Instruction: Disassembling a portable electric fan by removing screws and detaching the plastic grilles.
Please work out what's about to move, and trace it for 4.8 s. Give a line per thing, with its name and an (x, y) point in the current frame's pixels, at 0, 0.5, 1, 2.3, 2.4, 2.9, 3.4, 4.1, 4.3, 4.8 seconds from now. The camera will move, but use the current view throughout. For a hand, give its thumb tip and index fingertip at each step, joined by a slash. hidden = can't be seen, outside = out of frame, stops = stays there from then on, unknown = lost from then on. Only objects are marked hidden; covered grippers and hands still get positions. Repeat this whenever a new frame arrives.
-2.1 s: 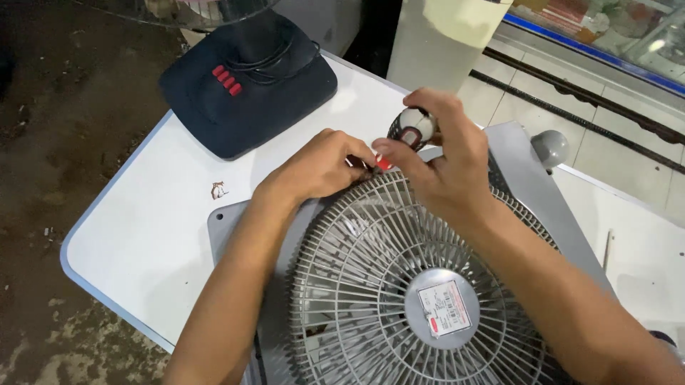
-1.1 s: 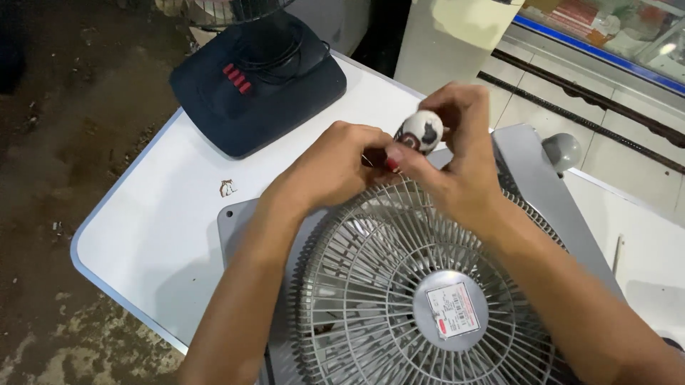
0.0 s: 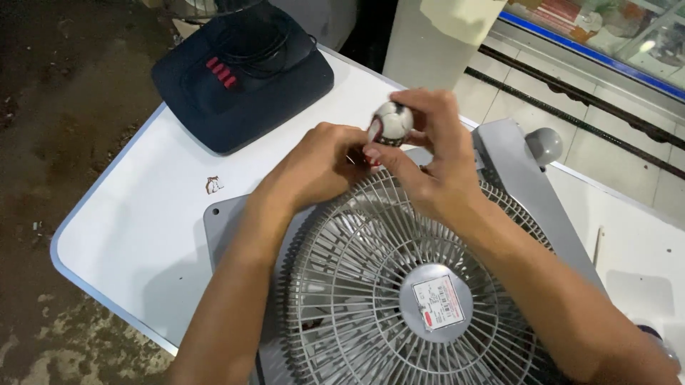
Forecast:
stars-and-stripes screwdriver: (386, 130) (411, 125) (419, 124) (458, 109) (458, 108) (458, 109) (462, 107) (460, 110) (460, 108) (308, 125)
small silver screw: hidden hidden hidden hidden hidden (374, 161) (361, 151) hidden hidden hidden
left hand: (367, 164)/(368, 168) (379, 168)/(386, 159) (371, 166)/(381, 160) (367, 171)/(366, 169) (370, 171)/(363, 167) (369, 171)/(367, 169) (358, 155)/(363, 150) (304, 112)/(322, 103) (251, 163)/(261, 158) (215, 202)/(215, 192)
right hand: (373, 147)/(398, 102) (399, 126)/(426, 86) (416, 122)/(450, 82) (477, 90)/(509, 65) (477, 90)/(509, 64) (479, 89)/(509, 62) (483, 87)/(509, 60) (489, 93)/(508, 72) (490, 88)/(504, 71) (322, 72)/(338, 66)

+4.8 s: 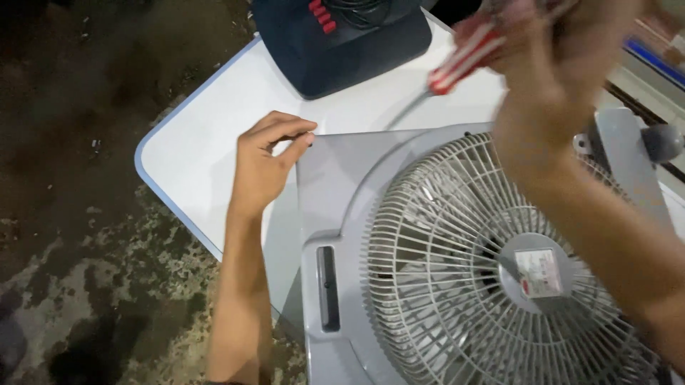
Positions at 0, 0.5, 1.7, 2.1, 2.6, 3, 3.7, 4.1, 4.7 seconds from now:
stars-and-stripes screwdriver: (471, 53) (373, 63) (360, 78) (354, 81) (341, 91) (332, 96) (336, 100) stops
left hand: (313, 134)/(316, 123) (314, 143)/(306, 130) (311, 142)/(309, 133) (310, 144)/(298, 127) (309, 145)/(301, 132) (308, 145)/(302, 136) stops
right hand: outside (387, 46)/(413, 10) (385, 62)/(397, 24) (377, 72)/(389, 41) (360, 91)/(377, 47) (341, 102)/(362, 55) (352, 110)/(372, 60) (349, 104)/(376, 58) (353, 103)/(377, 55)

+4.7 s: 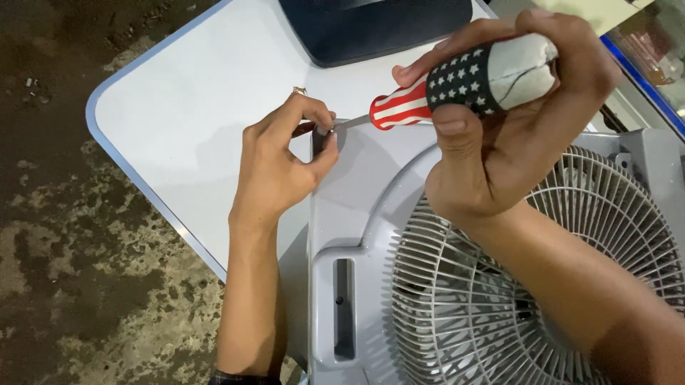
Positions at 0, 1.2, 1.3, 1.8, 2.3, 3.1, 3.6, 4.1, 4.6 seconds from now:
stars-and-stripes screwdriver: (437, 92) (432, 80) (426, 82) (405, 83) (377, 70) (395, 43) (391, 55) (375, 53) (390, 60)
left hand: (327, 136)/(324, 127) (320, 140)/(343, 120) (321, 139)/(343, 121) (321, 142)/(343, 121) (322, 149)/(339, 128) (329, 141)/(351, 127) (327, 144)/(349, 129) (323, 130)/(345, 124) (325, 140)/(347, 126)
right hand: (455, 99)/(520, 33) (448, 82)/(508, 11) (441, 87)/(500, 16) (395, 100)/(448, 25) (377, 77)/outside (420, 20)/outside (386, 55)/outside (399, 40)/outside (370, 49)/(396, 4)

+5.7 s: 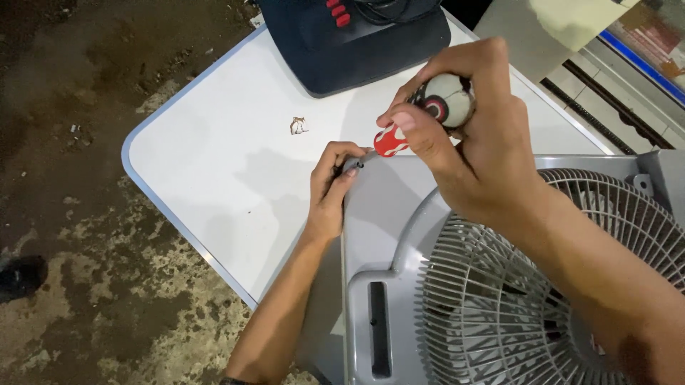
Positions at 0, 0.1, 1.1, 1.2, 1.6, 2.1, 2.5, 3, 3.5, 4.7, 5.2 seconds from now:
stars-and-stripes screwdriver: (417, 120) (423, 117) (417, 123) (404, 129) (408, 127) (423, 121) (414, 136) (537, 60) (458, 111) (539, 133) outside
grey box fan: (607, 332) (606, 331) (602, 330) (600, 328) (600, 330) (600, 328) (601, 326) (605, 332) (604, 329) (607, 322) (616, 315)
small silver screw: hidden hidden (338, 151) (337, 151) (335, 149) (339, 149) (350, 155) (363, 162) (362, 163) (359, 166) (365, 184)
left hand: (354, 171)/(362, 157) (353, 172)/(363, 158) (333, 154)/(347, 161) (332, 154)/(346, 160) (329, 151)/(343, 161) (334, 149)/(347, 160) (347, 158)/(359, 156) (359, 162)/(369, 159) (360, 167)/(365, 162) (356, 169)/(357, 166) (362, 185)/(363, 181)
right hand: (400, 111)/(427, 78) (407, 105)/(432, 75) (399, 113)/(420, 84) (388, 121)/(407, 93) (395, 124)/(414, 89) (419, 104)/(432, 75) (408, 137)/(425, 99) (593, 30)/(578, 27) (497, 80)/(491, 56) (635, 87)/(618, 50) unknown

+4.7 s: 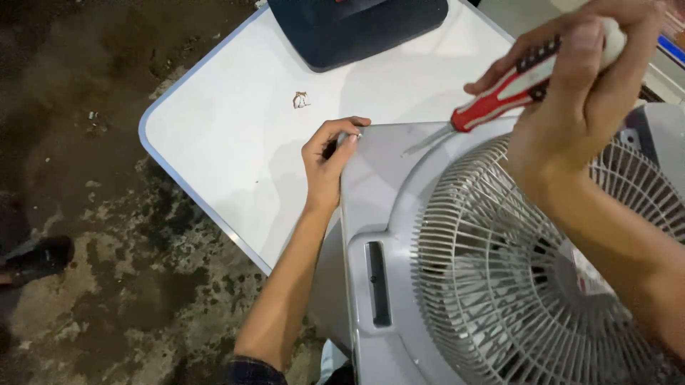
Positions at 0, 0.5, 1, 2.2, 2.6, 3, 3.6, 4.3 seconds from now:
stars-and-stripes screwdriver: (516, 86) (682, 319) outside (374, 317) (370, 314) outside outside outside
grey box fan: (589, 273) (579, 254) (580, 244) (609, 272) (554, 280) (559, 281) (597, 277) (609, 291)
small silver screw: (359, 135) (363, 151) (359, 186) hidden hidden hidden hidden hidden
left hand: (356, 137)/(356, 135) (361, 152)/(361, 148) (357, 189)/(357, 185) (344, 295)/(348, 287) (349, 306)/(348, 297) (359, 348)/(354, 283) outside outside

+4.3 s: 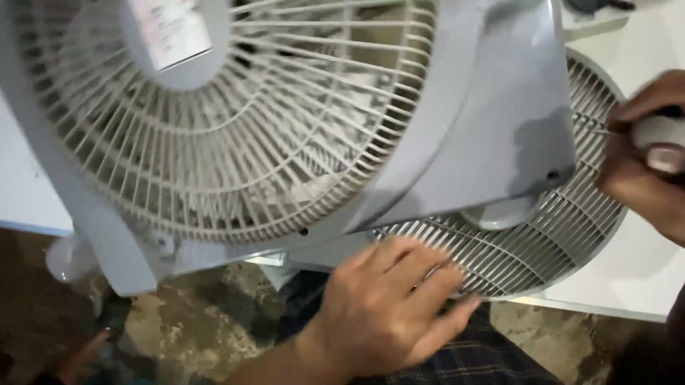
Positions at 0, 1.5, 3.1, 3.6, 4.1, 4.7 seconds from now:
stars-and-stripes screwdriver: (664, 144) (675, 108) hidden hidden outside outside
grey box fan: (174, 30) (258, 46) outside stops
small silver screw: hidden (630, 103) (629, 32) (631, 64) (630, 53) (576, 39)
left hand: (485, 288)/(463, 267) (572, 74)/(600, 36) (594, 45)/(627, 24) (616, 65)/(639, 47) (625, 55)/(632, 41) (549, 56)/(586, 23)
right hand: (599, 143)/(621, 113) (639, 100)/(643, 73) unknown

